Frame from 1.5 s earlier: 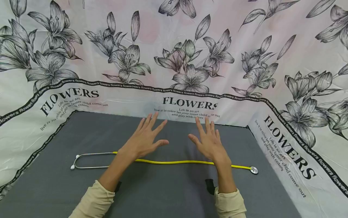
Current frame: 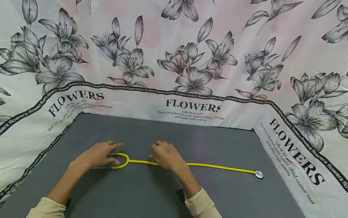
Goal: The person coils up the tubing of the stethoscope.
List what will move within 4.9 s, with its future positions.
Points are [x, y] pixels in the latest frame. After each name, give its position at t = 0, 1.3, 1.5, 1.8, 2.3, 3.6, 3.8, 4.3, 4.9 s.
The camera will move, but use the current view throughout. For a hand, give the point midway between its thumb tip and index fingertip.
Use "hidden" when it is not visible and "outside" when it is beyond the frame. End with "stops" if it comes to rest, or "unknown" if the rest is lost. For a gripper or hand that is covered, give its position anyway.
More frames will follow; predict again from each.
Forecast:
yellow stethoscope: [149, 163] [148, 155] [147, 154] [160, 148] [191, 108] [192, 109] [188, 110] [181, 114] [184, 113]
left hand: [126, 154] [118, 152] [122, 153] [131, 139] [162, 113] [162, 108] [165, 112] [183, 120] [178, 119]
right hand: [153, 153] [153, 150] [155, 146] [166, 139] [197, 106] [205, 113] [191, 115] [182, 110] [187, 108]

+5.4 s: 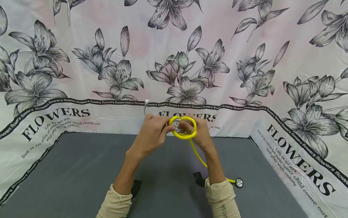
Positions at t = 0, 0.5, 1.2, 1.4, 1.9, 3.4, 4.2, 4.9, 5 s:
yellow stethoscope: [182, 128] [165, 119] [172, 126] [176, 128] [179, 130] [186, 132] [192, 133] [174, 121] [173, 121]
left hand: [176, 128] [161, 118] [168, 127] [173, 130] [174, 131] [178, 142] [183, 145] [171, 126] [169, 125]
right hand: [181, 122] [161, 140] [176, 125] [181, 122] [185, 121] [192, 118] [200, 114] [178, 137] [175, 141]

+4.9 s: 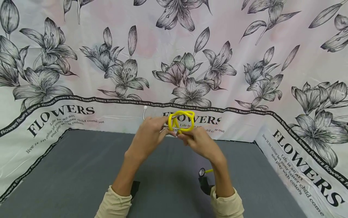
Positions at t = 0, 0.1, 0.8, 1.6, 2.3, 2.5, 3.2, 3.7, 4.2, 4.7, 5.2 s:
yellow stethoscope: [179, 122] [178, 122] [180, 129] [189, 146] [181, 125] [177, 123] [172, 125] [182, 138] [187, 152] [181, 130] [172, 118]
left hand: [176, 127] [174, 126] [178, 137] [185, 153] [182, 132] [177, 128] [172, 131] [180, 145] [183, 158] [180, 135] [170, 127]
right hand: [183, 139] [180, 143] [182, 138] [196, 132] [185, 132] [182, 136] [183, 140] [190, 131] [195, 141] [192, 139] [181, 133]

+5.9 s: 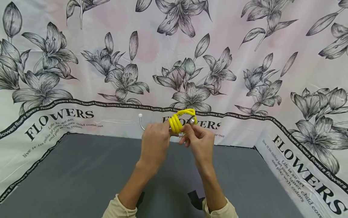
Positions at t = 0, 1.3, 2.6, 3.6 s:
yellow stethoscope: [178, 123] [180, 124] [186, 127] [180, 147]
left hand: [170, 129] [176, 128] [181, 129] [177, 149]
right hand: [186, 128] [191, 119] [199, 120] [209, 119]

